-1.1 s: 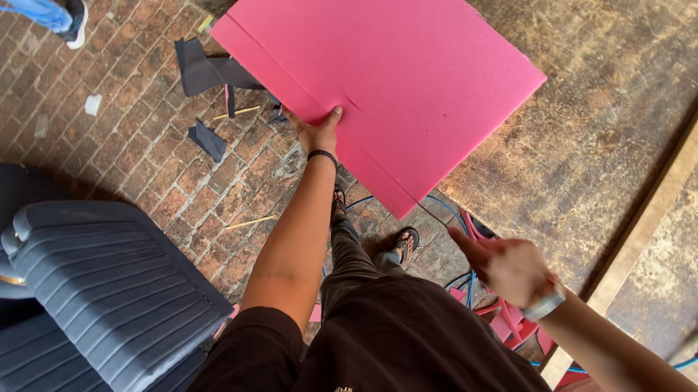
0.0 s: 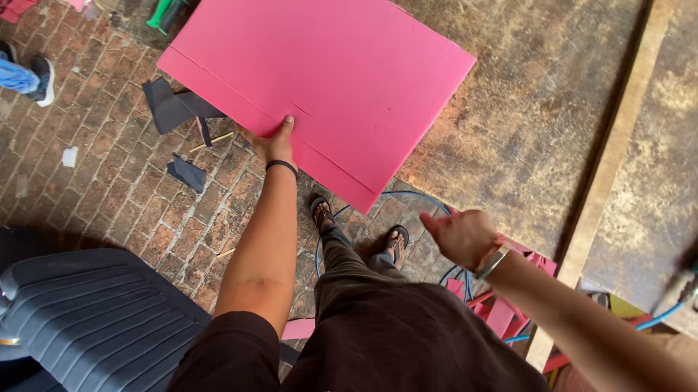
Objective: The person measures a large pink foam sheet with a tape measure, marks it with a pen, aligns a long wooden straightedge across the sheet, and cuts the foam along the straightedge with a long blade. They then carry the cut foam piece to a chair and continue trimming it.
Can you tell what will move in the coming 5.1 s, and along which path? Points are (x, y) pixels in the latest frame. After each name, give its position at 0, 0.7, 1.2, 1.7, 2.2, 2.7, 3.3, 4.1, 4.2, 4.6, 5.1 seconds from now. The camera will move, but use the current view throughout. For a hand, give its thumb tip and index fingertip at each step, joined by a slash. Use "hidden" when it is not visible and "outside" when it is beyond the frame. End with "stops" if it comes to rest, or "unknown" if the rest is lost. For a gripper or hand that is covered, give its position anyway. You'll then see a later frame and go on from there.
narrow pink foam strip: (267, 131) (214, 212) (147, 323) outside (112, 390) outside stops
long metal blade: hidden (383, 198) (300, 205) (198, 260) (191, 244) (145, 231) (275, 95) (251, 48) (245, 44) (226, 53) (210, 44)
left hand: (291, 115)/(234, 123) (181, 206)/(195, 194) (132, 307)/(137, 312) (125, 362)/outside (167, 355)/(144, 375) (188, 290)/(179, 287) (258, 202)/(249, 194) (258, 78)/(225, 56) (258, 84)/(226, 63) stops
right hand: (444, 234)/(429, 221) (405, 211)/(402, 200) (325, 200)/(322, 189) (226, 250)/(222, 238) (215, 242)/(211, 221) (186, 238)/(192, 250) (316, 149)/(315, 152) (291, 87)/(282, 57) (284, 82)/(274, 54) (270, 88)/(258, 66) (256, 77)/(246, 59)

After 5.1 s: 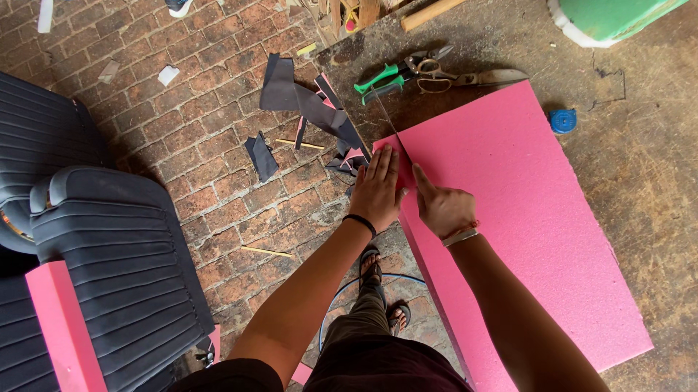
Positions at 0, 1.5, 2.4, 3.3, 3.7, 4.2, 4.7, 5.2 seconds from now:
large pink foam sheet: (510, 237) (510, 237) (510, 237) (510, 237) (502, 252) (503, 279) (511, 276) (511, 276)
long metal blade: (395, 133) (448, 268) (478, 344) outside (576, 349) (479, 266) (412, 209) (402, 201)
left hand: (406, 189)/(393, 152) (468, 238)/(436, 186) (484, 293)/(461, 226) (471, 274)/(449, 220) (442, 260)/(434, 250) (426, 278)/(404, 262) (376, 173)/(362, 170) (387, 179)/(369, 174)
right hand: (416, 187)/(418, 166) (462, 304)/(457, 282) (497, 390)/(492, 364) outside outside (504, 344)/(499, 331) (448, 262)/(448, 239) (421, 233)/(421, 208)

